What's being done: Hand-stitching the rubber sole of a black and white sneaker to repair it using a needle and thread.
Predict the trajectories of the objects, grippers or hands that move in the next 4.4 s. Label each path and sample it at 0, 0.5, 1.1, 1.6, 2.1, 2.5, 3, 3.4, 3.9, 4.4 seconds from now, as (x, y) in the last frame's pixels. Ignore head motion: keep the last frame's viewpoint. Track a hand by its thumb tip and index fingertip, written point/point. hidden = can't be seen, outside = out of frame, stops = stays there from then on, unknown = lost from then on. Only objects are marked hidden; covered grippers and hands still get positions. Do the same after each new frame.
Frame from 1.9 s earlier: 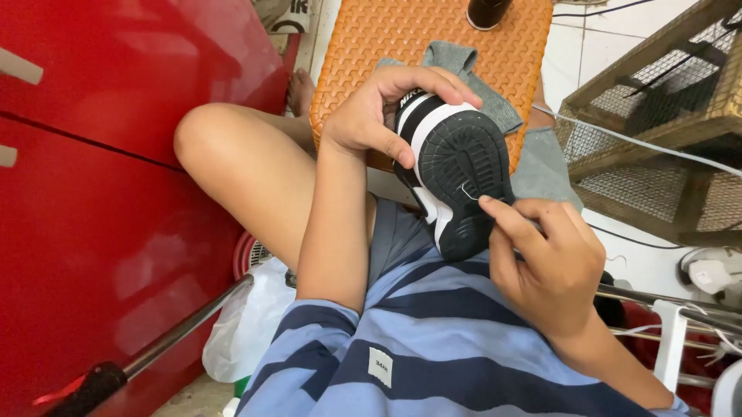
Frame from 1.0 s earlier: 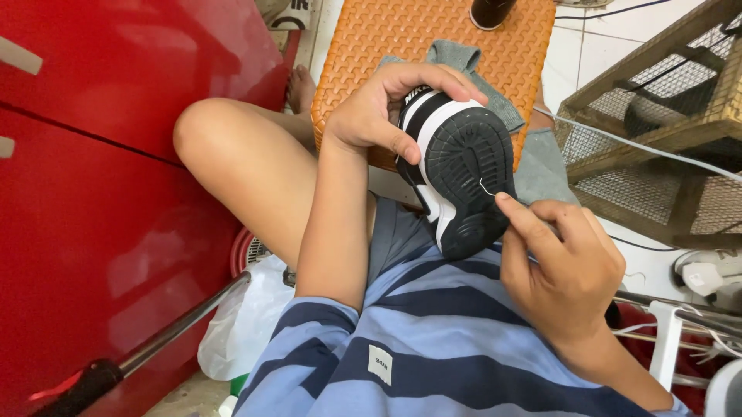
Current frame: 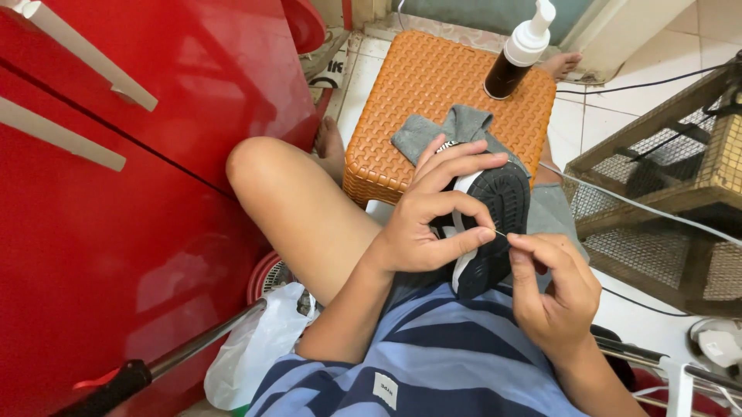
black and white sneaker: (487, 220) (475, 230) (489, 238) (471, 255) (472, 243) stops
thin metal hooked needle tool: (507, 236) (525, 207) (546, 209) (503, 233) (517, 220) (516, 211) (513, 209) (512, 210) (513, 208) (512, 202)
left hand: (493, 231)/(489, 230) (466, 208)/(472, 226) (519, 172)/(525, 136) (523, 178)/(528, 155) (515, 170)/(519, 148) (512, 172)/(515, 153) (510, 171)/(513, 152) (511, 172)/(515, 152) (515, 174)/(517, 151) (517, 173)/(518, 150)
right hand: (518, 247)/(513, 239) (528, 228)/(533, 211) (552, 211)/(556, 195) (515, 246)/(510, 233) (532, 224)/(523, 224) (537, 215)/(520, 214) (543, 213)/(518, 208) (543, 212)/(517, 208) (548, 208)/(516, 209) (544, 194)/(516, 202)

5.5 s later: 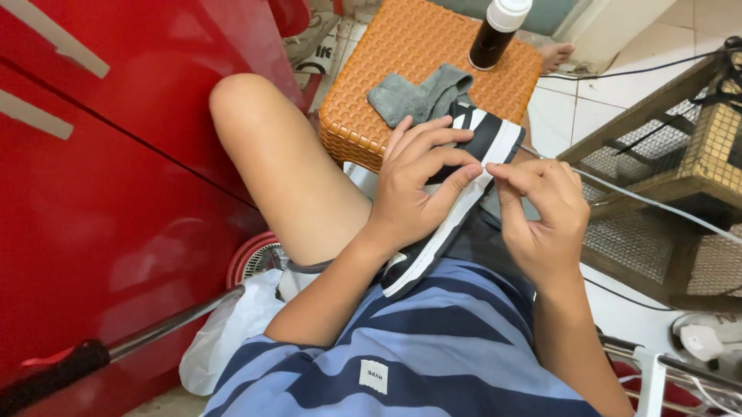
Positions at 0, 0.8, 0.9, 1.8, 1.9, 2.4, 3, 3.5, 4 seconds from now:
black and white sneaker: (454, 203) (439, 193) (439, 192) (424, 188) (425, 187) (386, 188) (388, 185) stops
thin metal hooked needle tool: (487, 169) (500, 175) (498, 175) (467, 171) (466, 176) (443, 175) (420, 162) (424, 161) (427, 161)
left hand: (481, 169)/(477, 165) (373, 140)/(369, 143) (317, 140)/(328, 152) (441, 198)/(399, 123) (441, 200)/(397, 130) (395, 191)/(346, 148) (401, 191)/(342, 145) stops
right hand: (499, 171)/(485, 163) (464, 184)/(497, 150) (461, 185)/(497, 148) (478, 173)/(457, 143) (486, 173)/(461, 147) (453, 181)/(444, 174) (444, 169)/(421, 161) stops

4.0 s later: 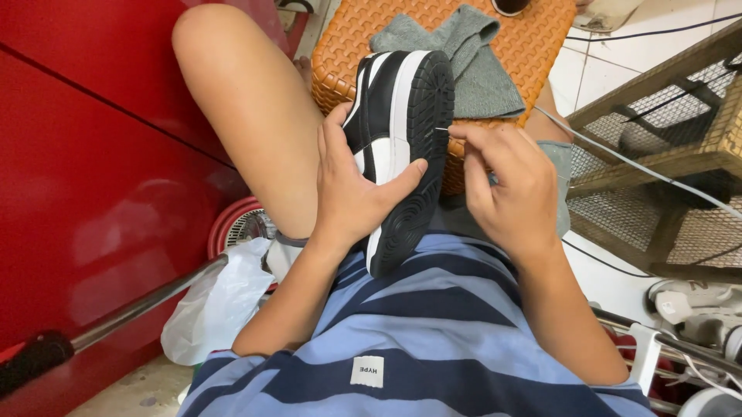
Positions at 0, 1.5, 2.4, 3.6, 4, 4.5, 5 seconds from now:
thin metal hooked needle tool: (449, 130) (440, 135) (444, 158) (451, 134) (453, 135) (461, 114) (467, 118)
left hand: (420, 165)/(349, 102) (418, 166)/(349, 105) (433, 157)/(426, 154) (394, 124)/(396, 112) (397, 124)/(399, 111) (404, 124)/(405, 112) (399, 126)/(399, 114)
right hand: (474, 139)/(447, 130) (456, 150)/(442, 134) (459, 174)/(449, 162) (427, 122)/(431, 120) (423, 132)/(431, 122) (423, 127)/(437, 121) (460, 123)/(445, 125)

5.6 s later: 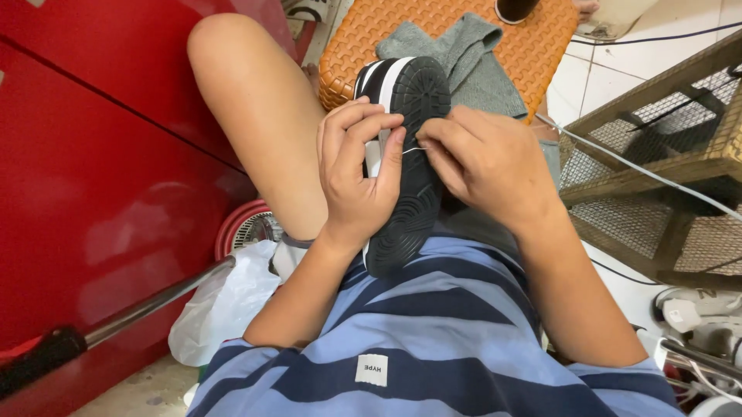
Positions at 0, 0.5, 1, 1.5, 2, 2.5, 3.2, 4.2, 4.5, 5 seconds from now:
thin metal hooked needle tool: (422, 148) (412, 142) (478, 131) (417, 160) (417, 150) (416, 163) (485, 153) (485, 180) (479, 191) (473, 194)
left hand: (398, 127)/(399, 117) (371, 124)/(377, 107) (380, 130)/(398, 124) (381, 126)/(392, 114) (380, 125)/(389, 114) (374, 126)/(391, 114) (398, 145)/(414, 136) (409, 147)/(410, 140) (431, 172)/(415, 144) (453, 183)/(427, 145)
right hand: (429, 132)/(425, 129) (414, 134)/(421, 133) (470, 131)/(450, 133) (420, 145)/(413, 136) (426, 139)/(427, 131) (417, 148)/(429, 135) (463, 146)/(441, 146) (463, 171)/(435, 141) (453, 185)/(433, 159) (470, 181)/(431, 169)

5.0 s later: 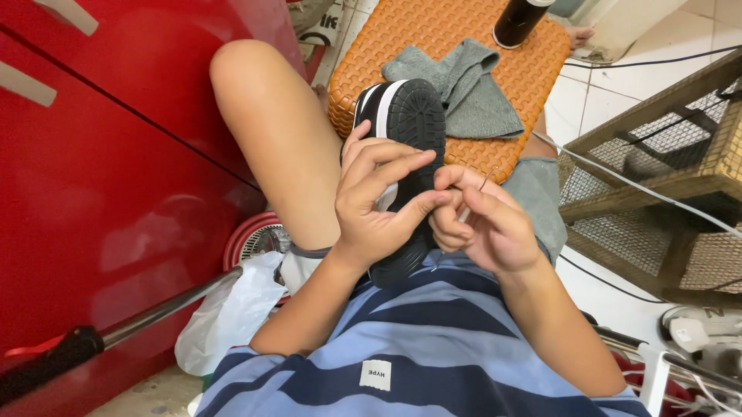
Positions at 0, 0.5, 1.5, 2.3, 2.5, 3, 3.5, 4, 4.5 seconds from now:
black and white sneaker: (405, 180) (408, 179) (416, 193) (417, 194) (417, 195) (418, 193) (420, 195) stops
thin metal hooked needle tool: (472, 203) (489, 175) (462, 187) (457, 197) (454, 196) (466, 198) (465, 197) (474, 202) (526, 197)
left hand: (453, 191)/(429, 156) (395, 154)/(401, 142) (434, 135)/(434, 95) (440, 136)/(438, 100) (441, 133)/(439, 101) (441, 128)/(440, 98) (446, 131)/(444, 102) (442, 127)/(440, 99) (449, 135)/(447, 102)
right hand: (469, 191)/(433, 179) (478, 169)/(460, 165) (429, 188)/(439, 183) (438, 184)/(441, 180) (440, 181)/(439, 181) (452, 182)/(446, 174) (452, 183)/(446, 178) (449, 188)/(458, 188) (505, 183)/(495, 214)

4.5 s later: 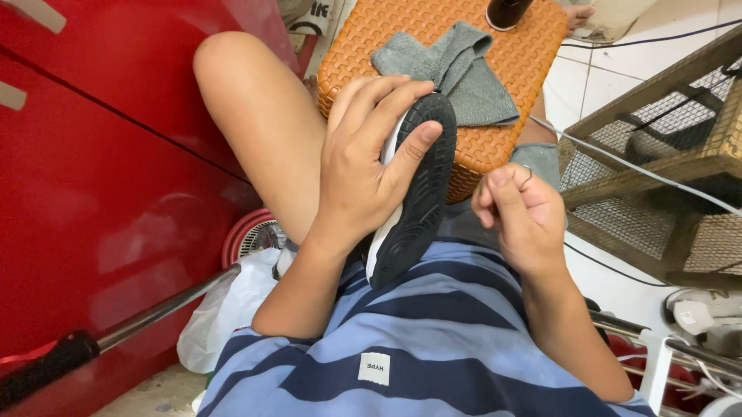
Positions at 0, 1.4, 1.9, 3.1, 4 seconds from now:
black and white sneaker: (409, 185) (390, 194) stops
thin metal hooked needle tool: (519, 185) (434, 190) stops
left hand: (433, 124)/(430, 88) (398, 112)/(414, 109) stops
right hand: (496, 172)/(488, 203) (450, 204)/(441, 194) stops

